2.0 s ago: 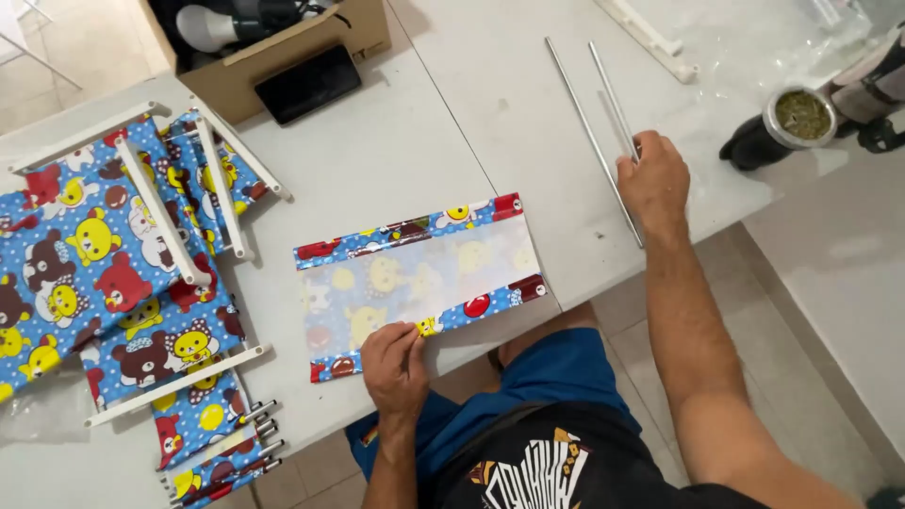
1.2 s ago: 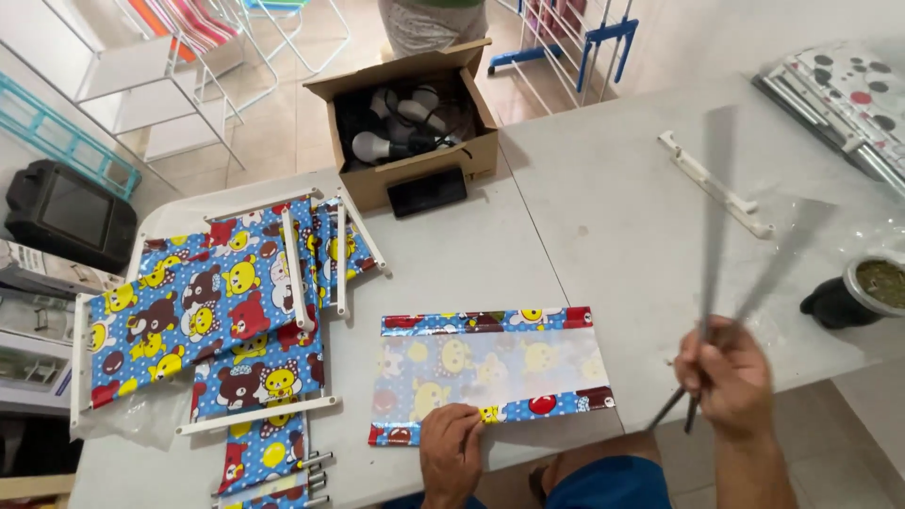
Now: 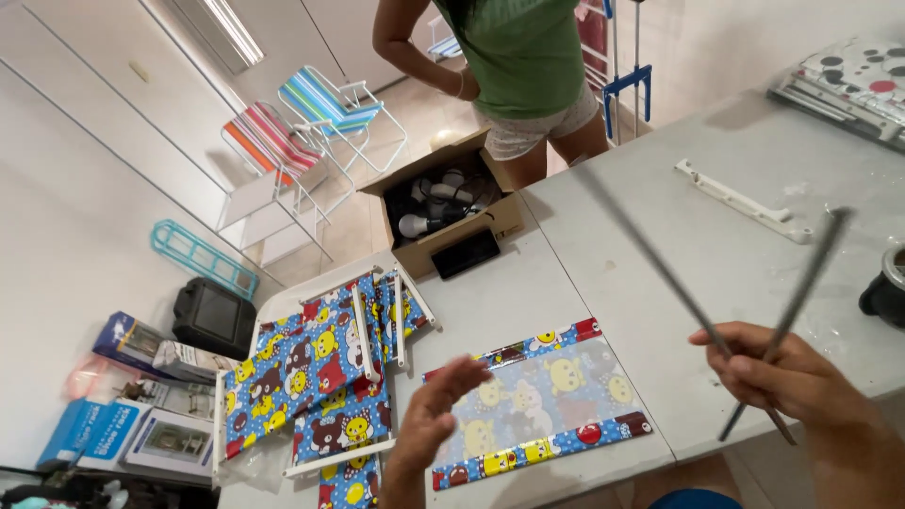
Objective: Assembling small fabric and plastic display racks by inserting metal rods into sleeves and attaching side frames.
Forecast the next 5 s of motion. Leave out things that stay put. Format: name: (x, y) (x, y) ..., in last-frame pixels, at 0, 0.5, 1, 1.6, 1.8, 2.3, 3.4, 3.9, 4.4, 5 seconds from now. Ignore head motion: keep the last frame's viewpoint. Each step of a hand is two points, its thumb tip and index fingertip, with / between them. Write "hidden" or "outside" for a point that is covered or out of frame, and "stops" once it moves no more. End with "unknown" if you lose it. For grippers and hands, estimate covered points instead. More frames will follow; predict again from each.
blue cartoon-print fabric panel: (534, 404) (534, 404) (521, 401) (486, 349) (452, 336) (452, 334) (469, 330) (472, 336) (469, 372) (498, 394)
metal rod: (686, 303) (726, 308) (645, 366) (652, 334) (667, 311) (654, 332) (678, 343) (700, 354) (752, 390) (774, 410)
metal rod: (782, 328) (787, 332) (693, 387) (734, 372) (756, 363) (763, 379) (758, 380) (762, 386) (785, 401) (780, 416)
left hand: (452, 414)/(472, 358) (475, 391)/(471, 359) (597, 451)/(597, 429) (480, 350)/(481, 343) (458, 351)/(458, 345) (455, 352)/(456, 346) (458, 350)/(459, 345) (463, 356)/(466, 351) (498, 390)/(503, 383) (551, 439)/(557, 422)
right hand: (732, 364)/(691, 338) (745, 349)/(711, 331) (687, 397)/(683, 409) (719, 351)/(696, 340) (777, 327)/(721, 319) (738, 331)/(712, 333) (728, 345)/(702, 336) (750, 353)/(716, 347) (770, 390)/(748, 386) (754, 417)/(770, 434)

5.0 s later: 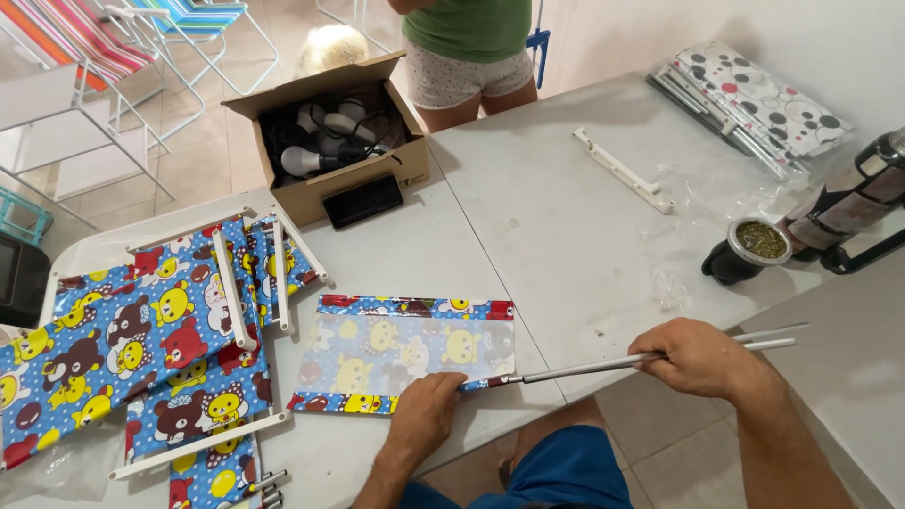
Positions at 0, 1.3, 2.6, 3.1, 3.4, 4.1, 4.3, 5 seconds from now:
blue cartoon-print fabric panel: (406, 353) (405, 349) (380, 334) (379, 333) (376, 333) (407, 336) (417, 340) (395, 343)
metal rod: (658, 355) (657, 365) (590, 310) (583, 349) (587, 346) (664, 370) (642, 378) (582, 349)
metal rod: (660, 359) (672, 363) (668, 333) (640, 362) (641, 362) (705, 371) (696, 374) (683, 348)
left hand: (458, 394)/(464, 377) (485, 398)/(487, 390) (441, 322)/(444, 307) (443, 322)/(444, 308) (444, 323)/(446, 309) (493, 380)/(491, 380) (508, 394)/(504, 385) (489, 367)/(484, 365)
right hand: (640, 361)/(651, 375) (650, 372)/(662, 382) (667, 337)/(651, 315) (642, 365)/(626, 347) (646, 364)/(629, 346) (687, 376)/(662, 371) (663, 379)/(686, 393) (665, 346)/(667, 357)

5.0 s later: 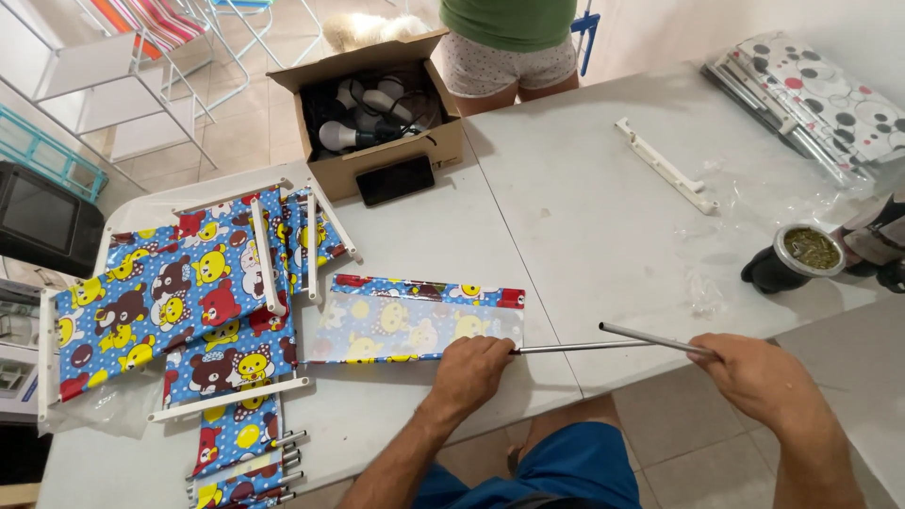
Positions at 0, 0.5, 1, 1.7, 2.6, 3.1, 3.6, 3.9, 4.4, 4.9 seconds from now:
blue cartoon-print fabric panel: (419, 322) (434, 334) (445, 322) (444, 329) (438, 328) (458, 324) (423, 307) (437, 266) (445, 318) (446, 316)
metal rod: (608, 345) (542, 348) (484, 352) (469, 366) (469, 366) (469, 366) (452, 350) (472, 279) (451, 265) (451, 265)
metal rod: (714, 355) (706, 349) (629, 363) (672, 371) (686, 327) (632, 273) (536, 252) (455, 249) (462, 359) (459, 359)
left hand: (510, 355)/(505, 352) (532, 356)/(529, 353) (549, 359)/(549, 355) (535, 282)/(535, 269) (537, 286)/(544, 287) (528, 279)/(520, 277) (507, 259)/(498, 263) (527, 235)/(529, 240) (516, 363)/(523, 346) (492, 357)/(489, 348)
right hand: (695, 351)/(696, 362) (675, 334)/(689, 323) (601, 361)/(607, 356) (645, 350)/(639, 339) (642, 318)/(629, 311) (582, 281)/(575, 260) (644, 222)/(648, 224) (574, 230)/(575, 214) (578, 340)/(571, 326) (570, 332)/(579, 321)

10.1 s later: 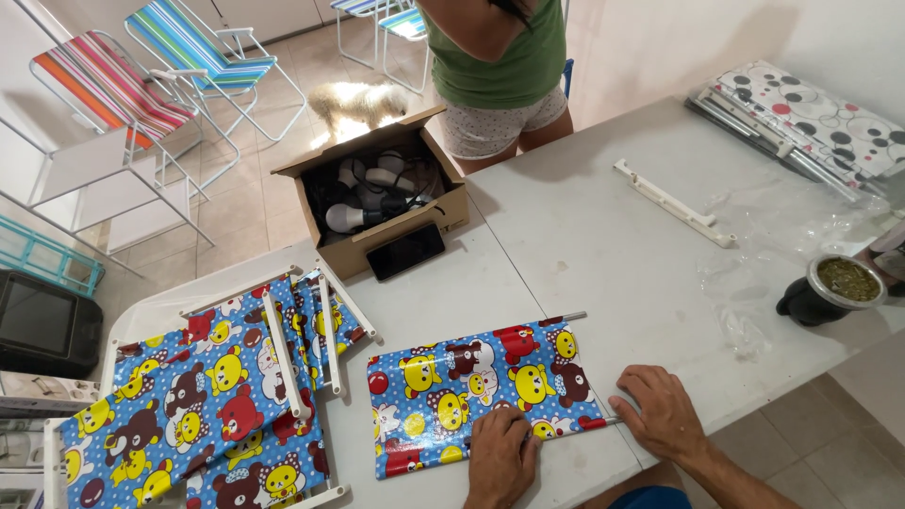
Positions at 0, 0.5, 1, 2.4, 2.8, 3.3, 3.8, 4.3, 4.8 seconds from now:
white plastic side frame: (672, 198) (672, 198) (672, 198) (672, 198) (672, 198) (672, 198) (670, 199) (687, 291) (617, 306)
left hand: (540, 437)/(532, 426) (540, 436)/(532, 426) (540, 437)/(532, 425) (536, 437)/(529, 434) (536, 438)/(529, 436) (536, 449)/(532, 443) (536, 446)/(533, 440) (539, 451)/(535, 444) (534, 444)/(528, 447)
right hand: (613, 400)/(619, 387) (613, 400)/(620, 385) (613, 401)/(619, 386) (613, 397)/(622, 387) (596, 436)/(603, 396) (685, 261)/(702, 237) (705, 248)/(709, 248) (647, 375)/(636, 364) (648, 355)/(644, 344)

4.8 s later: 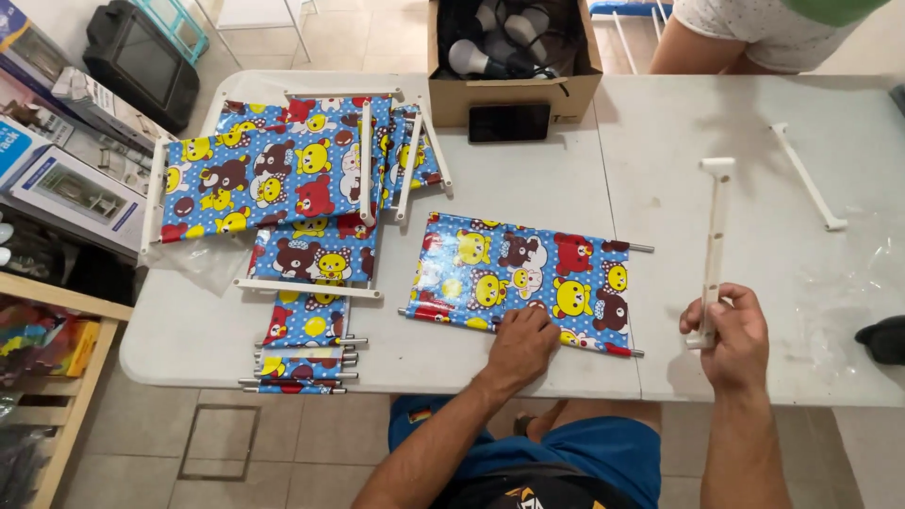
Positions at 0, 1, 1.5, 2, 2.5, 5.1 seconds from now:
blue cartoon-print fabric panel: (520, 283) (533, 295) (516, 301) (524, 303) (521, 306) (513, 293)
metal rod: (540, 232) (540, 232) (533, 248) (546, 250) (542, 252) hidden
white plastic side frame: (711, 252) (692, 316) (693, 318) (689, 326) (682, 325) hidden
left hand: (560, 336)/(553, 337) (562, 357)/(563, 343) (606, 256)/(602, 251) (609, 258)/(616, 255) (611, 260)/(619, 259) (686, 423)/(670, 368)
right hand: (715, 307)/(717, 297) (694, 339)/(698, 315) (700, 324)/(696, 303) (686, 333)/(687, 299) (667, 323)/(677, 276) unknown

